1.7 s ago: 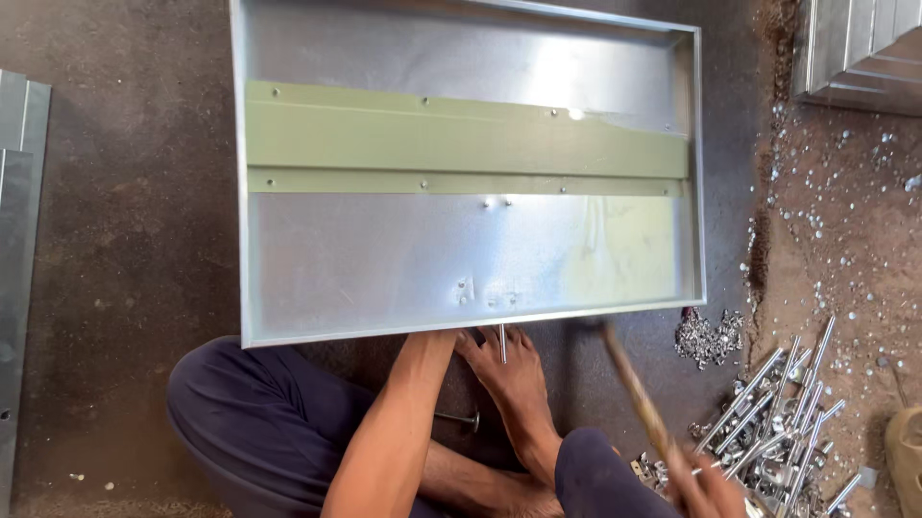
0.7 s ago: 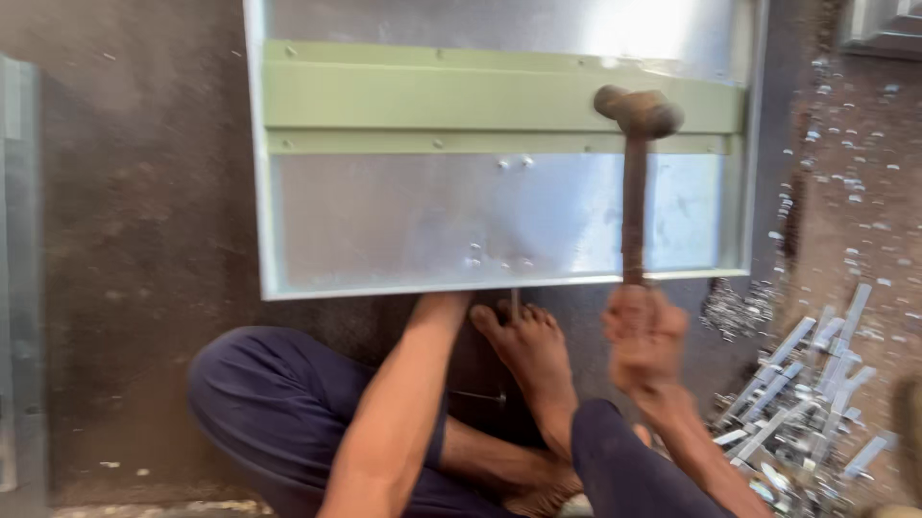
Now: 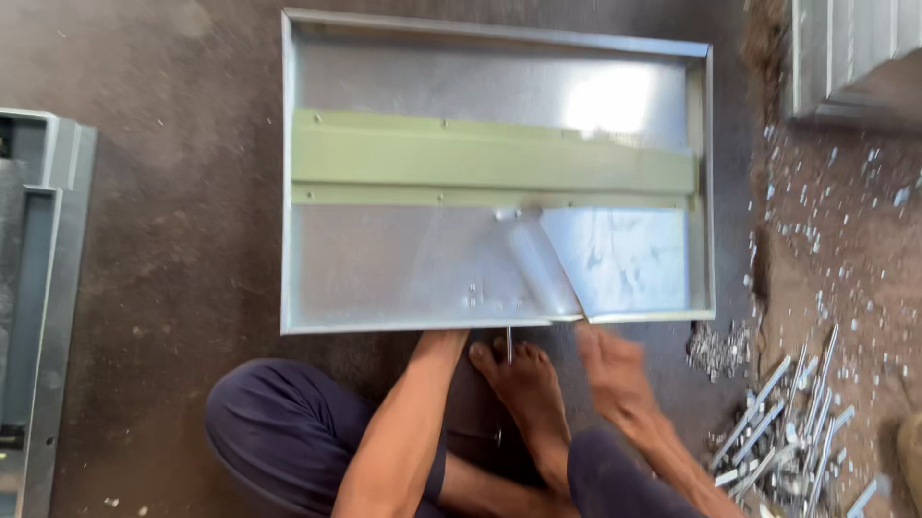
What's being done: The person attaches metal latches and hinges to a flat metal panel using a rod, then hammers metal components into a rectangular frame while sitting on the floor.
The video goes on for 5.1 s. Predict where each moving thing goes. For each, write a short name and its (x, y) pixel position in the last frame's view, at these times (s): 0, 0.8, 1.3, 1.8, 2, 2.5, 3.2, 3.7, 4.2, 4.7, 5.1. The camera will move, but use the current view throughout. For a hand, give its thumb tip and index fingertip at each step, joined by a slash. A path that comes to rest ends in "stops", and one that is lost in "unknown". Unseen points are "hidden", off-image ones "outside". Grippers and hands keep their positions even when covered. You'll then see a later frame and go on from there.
metal tray panel with green strip: (501, 176) (541, 182) (543, 183) (565, 185) (565, 185) (565, 185) (596, 170) outside outside outside outside
wooden-handled ball-peen hammer: (566, 281) (661, 270) (634, 256) (609, 267) (597, 266) (834, 398) (628, 335) stops
rectangular steel block: hidden hidden hidden hidden hidden hidden hidden (552, 171) (552, 171) (570, 171) (572, 235)
left hand: (451, 245)/(473, 242) (495, 267)/(518, 268) (514, 321)/(561, 267) (498, 318)/(561, 261) (505, 307)/(564, 261) (498, 314)/(563, 266) (501, 248)/(524, 250) (542, 58)/(523, 40) (529, 47)/(513, 41) (532, 161)/(574, 121) (507, 134)/(502, 92)
right hand: (587, 334)/(593, 355) (628, 338)/(649, 329) (633, 326)/(640, 342) (623, 325)/(617, 358) (622, 326)/(616, 356) (671, 374)/(646, 373) (703, 304)/(743, 275) (689, 82)/(695, 58) (695, 63)/(691, 60) (531, 212)/(571, 146) (617, 133)/(633, 100)

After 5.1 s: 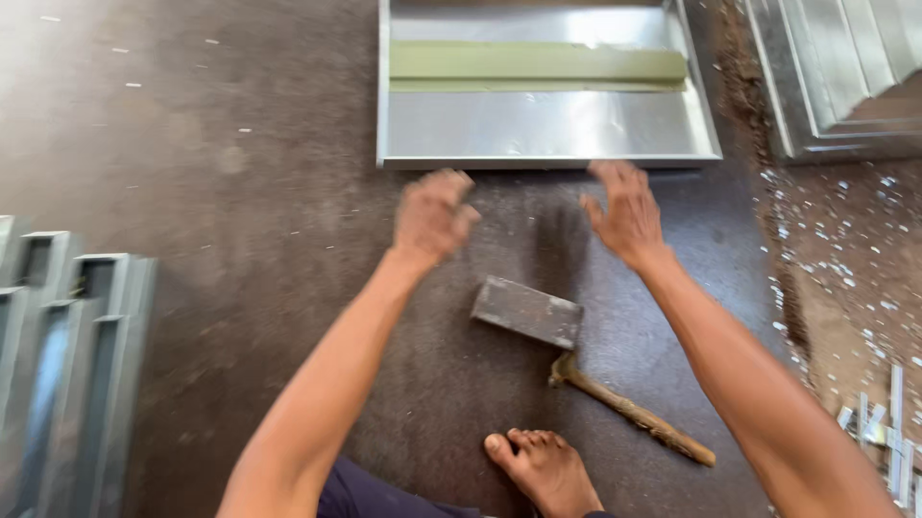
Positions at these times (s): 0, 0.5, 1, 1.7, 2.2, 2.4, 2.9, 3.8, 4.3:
metal tray panel with green strip: (540, 72) (547, 39) (529, 66) stops
wooden-handled ball-peen hammer: (630, 410) (630, 410) (630, 410) (630, 410) (630, 410) (630, 410) (588, 383) (624, 423) (624, 423)
rectangular steel block: (527, 312) (527, 312) (527, 312) (527, 312) (527, 312) hidden hidden (496, 347) hidden
plain-faced silver metal panel: hidden hidden hidden outside (625, 179) (591, 277) (543, 278) (507, 258) (506, 285)
left hand: (477, 221)/(468, 188) (470, 165)/(469, 149) (544, 312)/(542, 243) outside (488, 220)/(529, 211) (536, 436)/(535, 419) (445, 312)/(465, 323) (427, 272)/(450, 276) (445, 380)/(439, 377)
right hand: (576, 207)/(583, 178) (613, 141)/(621, 129) unknown

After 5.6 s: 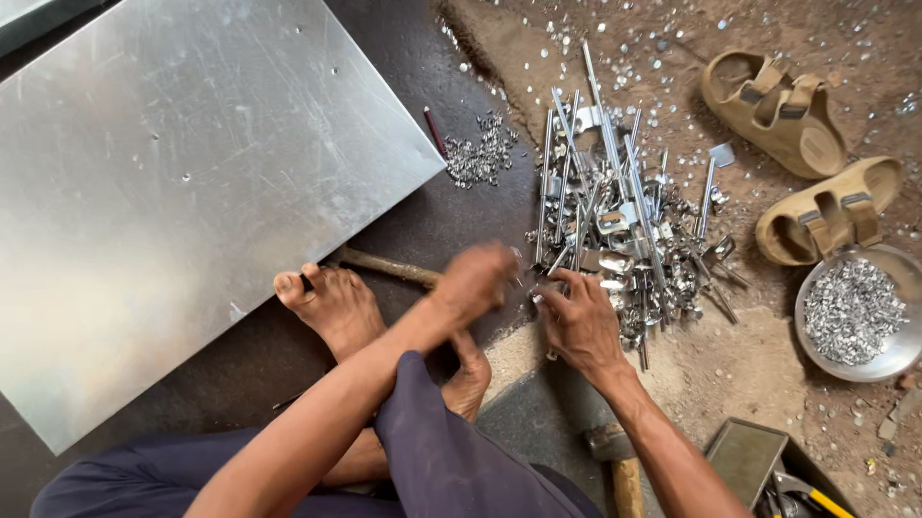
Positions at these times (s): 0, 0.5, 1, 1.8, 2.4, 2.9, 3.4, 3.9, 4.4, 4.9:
steel latch rod with hasp: (546, 187) (546, 187) (546, 187) (546, 187) (546, 187) (460, 118) (232, 234) (292, 166) (232, 176) (285, 216)
small steel guide bracket: hidden hidden hidden hidden hidden hidden hidden (156, 280) (157, 238) (296, 261)
small steel latch staple: hidden hidden hidden hidden hidden hidden (142, 287) (136, 300) (124, 295) (112, 290)
left hand: (498, 283)/(506, 272) (477, 227)/(469, 204) (469, 226)/(472, 213) (446, 228)/(447, 226) (470, 208)/(479, 212) (416, 216)/(395, 186) (205, 272)/(187, 260) (184, 300)/(159, 273) (177, 252)/(169, 237) (206, 248)/(208, 229)
right hand: (540, 306)/(540, 285) (486, 259)/(486, 240) (508, 243)/(510, 228) (539, 248)/(533, 220) (515, 191)/(521, 180) (468, 155)/(478, 148) (297, 246)/(309, 243) (332, 165)/(328, 187) (287, 212)/(282, 220) (336, 212)/(329, 227)

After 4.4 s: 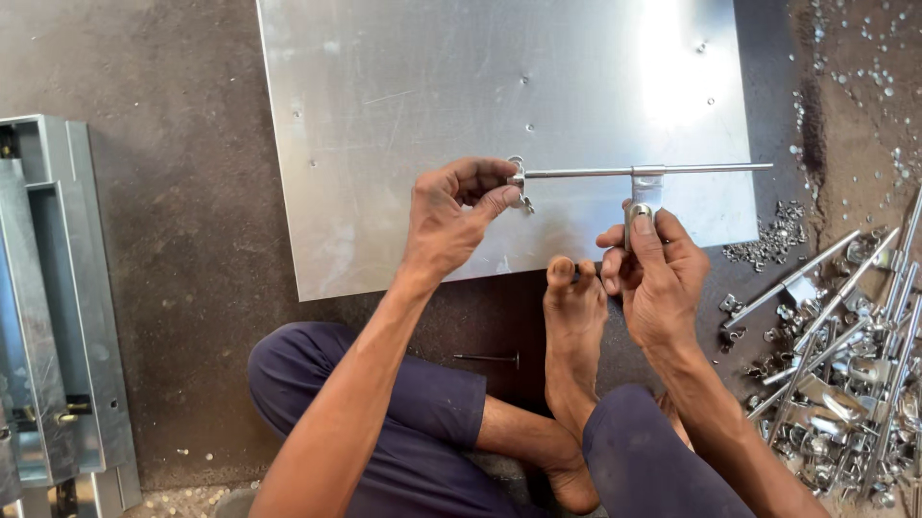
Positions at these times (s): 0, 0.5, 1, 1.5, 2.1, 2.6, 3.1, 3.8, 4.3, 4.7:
steel latch rod with hasp: (644, 171) (620, 215) (537, 313) (550, 241) (527, 201) (498, 222) stops
small steel guide bracket: (517, 176) (589, 255) (540, 336) (537, 264) (502, 220) (504, 242) stops
small steel guide bracket: (527, 204) (527, 204) (524, 200) (556, 224) (541, 190) (493, 203) (498, 204) (495, 157) stops
left hand: (513, 193)/(510, 173) (524, 197)/(530, 178) (530, 194)/(525, 191) (458, 204)/(447, 174) (499, 284)/(503, 265) (490, 257)/(489, 239) (491, 215)/(479, 203) (437, 168)/(415, 152) (434, 179)/(430, 179) (447, 191)/(442, 189)
right hand: (643, 222)/(622, 221) (660, 237)/(635, 241) (572, 302)/(574, 327) (593, 262)/(576, 285) (551, 242)/(529, 234) (529, 247)/(517, 210) (535, 245)/(518, 212) (626, 283)/(638, 263) (614, 240)/(617, 226) (619, 207)/(626, 185)

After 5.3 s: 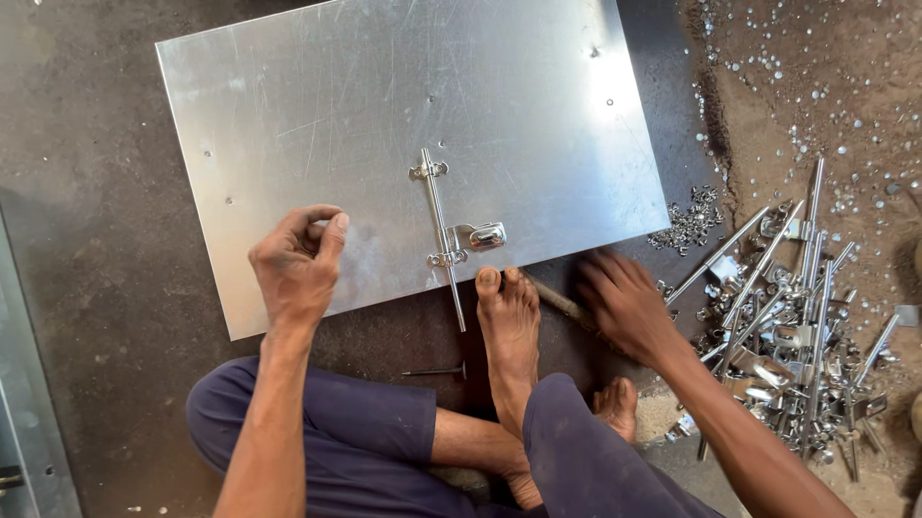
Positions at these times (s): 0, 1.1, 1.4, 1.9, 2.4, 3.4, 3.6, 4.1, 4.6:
steel latch rod with hasp: (444, 239) (439, 227) (435, 230) (433, 228) (424, 233) (411, 236) stops
dark red pencil: hidden (496, 230) (464, 244) (453, 237) (504, 216) (500, 221) (465, 237) (461, 248) (423, 274)
left hand: (344, 219)/(342, 211) (446, 237)/(416, 139) (446, 239)/(413, 136) (448, 235)/(410, 133) (448, 269)/(416, 145) (450, 268)/(424, 154) (449, 268)/(422, 154) (445, 263)/(420, 153) (441, 261)/(421, 157)
right hand: (594, 287)/(595, 267) (489, 236)/(485, 220) (457, 248)/(455, 234) (434, 257)/(446, 235) (493, 222)/(494, 202) (481, 223)/(477, 201) (469, 243)/(466, 230) (456, 254)/(451, 241) (426, 286)/(414, 268)

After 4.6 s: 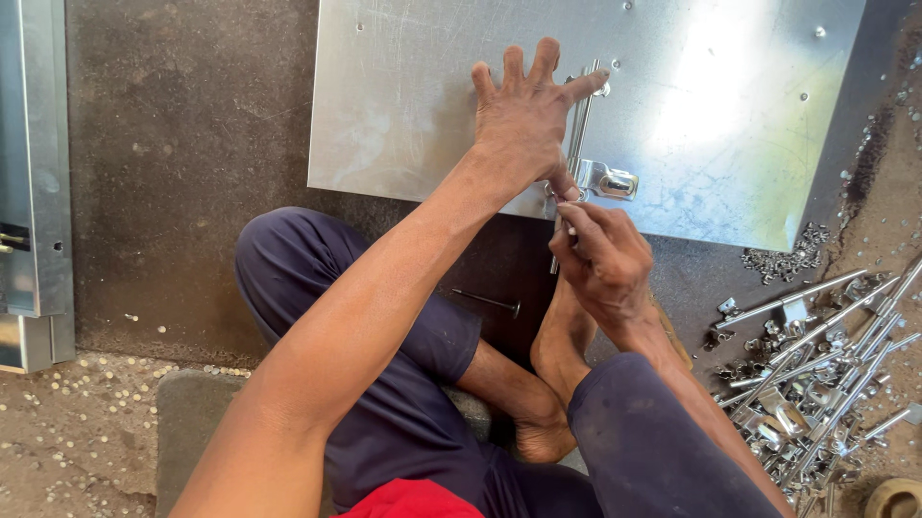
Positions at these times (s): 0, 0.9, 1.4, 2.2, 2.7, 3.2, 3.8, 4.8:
steel latch rod with hasp: (575, 165) (575, 165) (575, 165) (575, 165) (575, 165) (592, 180) (579, 157) (579, 157)
small steel guide bracket: (562, 194) (562, 194) (562, 194) (562, 194) (562, 194) (586, 200) hidden (580, 184)
small steel guide bracket: (592, 88) (592, 88) (592, 88) (592, 88) (592, 88) (605, 104) (608, 79) (608, 79)
dark red pencil: (565, 216) (644, 82) (642, 85) (620, 68) (686, 189) (622, 179) (664, 198) (733, 228)
left hand: (566, 205)/(604, 80) (574, 212)/(610, 76) (575, 211)/(607, 80) (571, 212)/(585, 96) (581, 214)/(611, 72) (576, 203)/(603, 84) (625, 192)/(636, 159) (614, 177)/(619, 115)
right hand: (558, 228)/(562, 205) (639, 81)/(639, 76) (633, 69)/(631, 62) (607, 69)/(605, 59) (702, 162)/(682, 165) (639, 188)/(618, 190) (660, 204)/(669, 189) (694, 224)/(703, 222)

